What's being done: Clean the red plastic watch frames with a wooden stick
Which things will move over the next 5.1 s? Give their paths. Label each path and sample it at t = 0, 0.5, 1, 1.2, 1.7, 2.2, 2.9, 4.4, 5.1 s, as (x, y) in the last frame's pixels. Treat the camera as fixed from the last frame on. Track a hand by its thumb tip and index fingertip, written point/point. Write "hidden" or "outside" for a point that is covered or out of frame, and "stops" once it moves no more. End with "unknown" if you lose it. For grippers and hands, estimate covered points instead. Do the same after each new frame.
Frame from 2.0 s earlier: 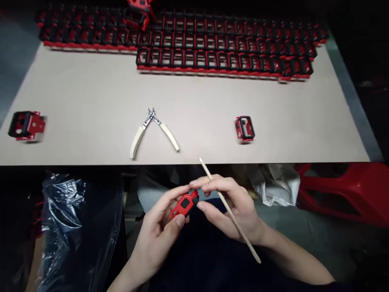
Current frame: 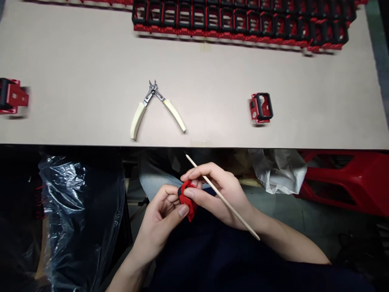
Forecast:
pointed wooden stick: (222, 197) (215, 206) (319, 197) outside (376, 36) (355, 181) (211, 203) (182, 230) (178, 225)
red and black watch frame: (188, 200) (185, 202) (219, 136) (232, 111) (253, 110) stops
red and black watch frame: (340, 35) (340, 35) (340, 35) (340, 35) (345, 35) (261, 137) (179, 197) (157, 199) (155, 191)
left hand: (188, 200)/(185, 194) (189, 204)/(178, 183) unknown
right hand: (185, 190)/(188, 180) (183, 190)/(181, 186) (278, 161)/(274, 153) (347, 155)/(360, 145) (377, 10)/(381, 2) (294, 149)/(320, 139) (179, 204)/(178, 198) (164, 213)/(153, 218) (166, 206)/(154, 201)

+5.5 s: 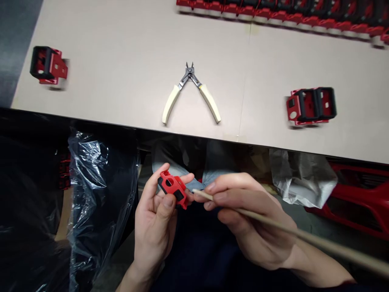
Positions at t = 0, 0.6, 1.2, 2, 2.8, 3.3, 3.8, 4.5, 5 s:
pointed wooden stick: (286, 230) (280, 225) (276, 233) (257, 240) (246, 238) (246, 238) (264, 219) (295, 210) (295, 200)
red and black watch frame: (174, 189) (173, 189) (175, 189) (177, 189) (179, 189) (176, 180) (203, 183) (212, 184) (219, 191)
left hand: (173, 189)/(169, 165) (174, 189)/(165, 167) (182, 193)/(162, 172) (178, 191)/(168, 168) (178, 190)/(173, 168) (179, 178)/(167, 173) (202, 185)/(194, 175) (221, 193)/(202, 170) (202, 183)/(211, 178)
right hand: (215, 216)/(209, 203) (202, 212)/(203, 209) (200, 211)/(203, 210) (201, 212)/(203, 221) (204, 210)/(196, 201) (216, 218)/(212, 220) (225, 195)/(237, 195) (240, 196)/(255, 175) (244, 180)/(245, 176)

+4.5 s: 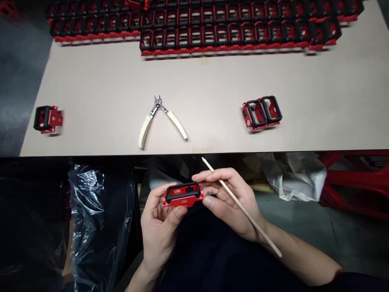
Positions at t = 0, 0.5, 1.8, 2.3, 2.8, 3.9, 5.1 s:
pointed wooden stick: (242, 208) (245, 199) (298, 129) (353, 41) outside (219, 226) (231, 223)
red and black watch frame: (255, 114) (255, 114) (313, 91) (332, 86) (351, 80) stops
red and black watch frame: (183, 195) (190, 200) (294, 93) (334, 83) stops
red and black watch frame: (332, 31) (332, 31) (332, 31) (337, 30) (273, 125) (175, 201) (158, 200)
red and black watch frame: (272, 110) (272, 110) (332, 90) (351, 84) (369, 79) stops
left hand: (186, 202)/(174, 184) (169, 196)/(183, 189) unknown
right hand: (202, 202)/(209, 182) (203, 187)/(208, 183) (298, 112)/(291, 102) (335, 29)/(341, 20) (296, 136)/(322, 124) (187, 211)/(189, 212) (182, 212)/(171, 207)

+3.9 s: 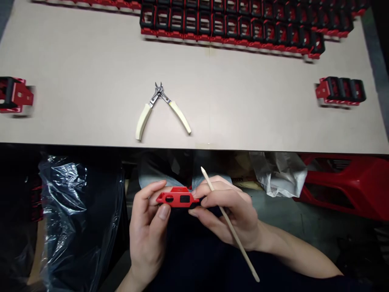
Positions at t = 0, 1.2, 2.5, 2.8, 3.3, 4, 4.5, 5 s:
pointed wooden stick: (230, 224) (249, 222) (236, 232) (225, 234) (227, 233) (217, 216) (231, 201) (225, 202)
red and black watch frame: (177, 198) (158, 198) (161, 195) (164, 195) (164, 194) (170, 193) (174, 194) (175, 197)
left hand: (169, 199)/(165, 182) (166, 201)/(140, 185) (169, 198)/(146, 182) (170, 198)/(150, 178) (168, 197)/(151, 177) (159, 192)/(168, 187) (179, 204)/(160, 183) (179, 204)/(166, 189)
right hand: (192, 209)/(198, 211) (189, 210)/(181, 206) (190, 213)/(180, 213) (190, 213)/(177, 213) (190, 213)/(177, 215) (188, 197)/(184, 195) (189, 198)/(195, 182) (190, 202)/(193, 181)

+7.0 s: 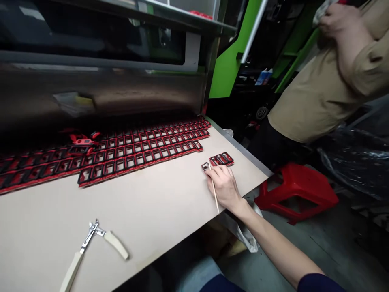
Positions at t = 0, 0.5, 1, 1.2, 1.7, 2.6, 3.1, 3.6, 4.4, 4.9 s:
pointed wooden stick: (214, 189) (203, 153) outside outside outside outside outside outside outside outside
red and black watch frame: (198, 146) (198, 145) outside outside outside outside outside outside outside outside
right hand: (209, 175)/(203, 175) (194, 148)/(195, 144) outside outside outside outside outside outside outside outside

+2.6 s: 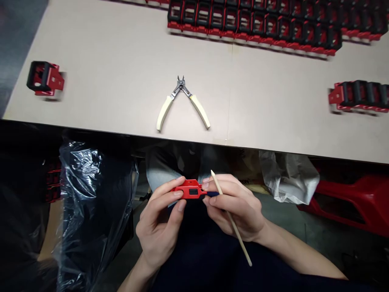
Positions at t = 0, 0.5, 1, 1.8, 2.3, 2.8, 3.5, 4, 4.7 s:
pointed wooden stick: (231, 217) (235, 212) (239, 210) (243, 211) (246, 207) (242, 190) (238, 202) (231, 207) (242, 197)
red and black watch frame: (190, 190) (193, 185) (196, 184) (193, 187) (196, 186) (195, 192) (188, 190) (189, 188) (193, 191)
left hand: (182, 200)/(182, 193) (167, 195)/(171, 196) (185, 177)/(184, 178) (182, 192)/(180, 176) (188, 196)/(184, 178) (195, 201)/(187, 179) (185, 192)/(177, 175) (185, 194)/(178, 174) (181, 191)/(182, 182)
right hand: (208, 199)/(206, 207) (211, 194)/(211, 199) (213, 192)/(216, 198) (215, 193)/(219, 196) (213, 189)/(220, 186) (209, 185)/(214, 176) (201, 202)/(211, 181) (205, 199)/(206, 192) (207, 192)/(213, 183)

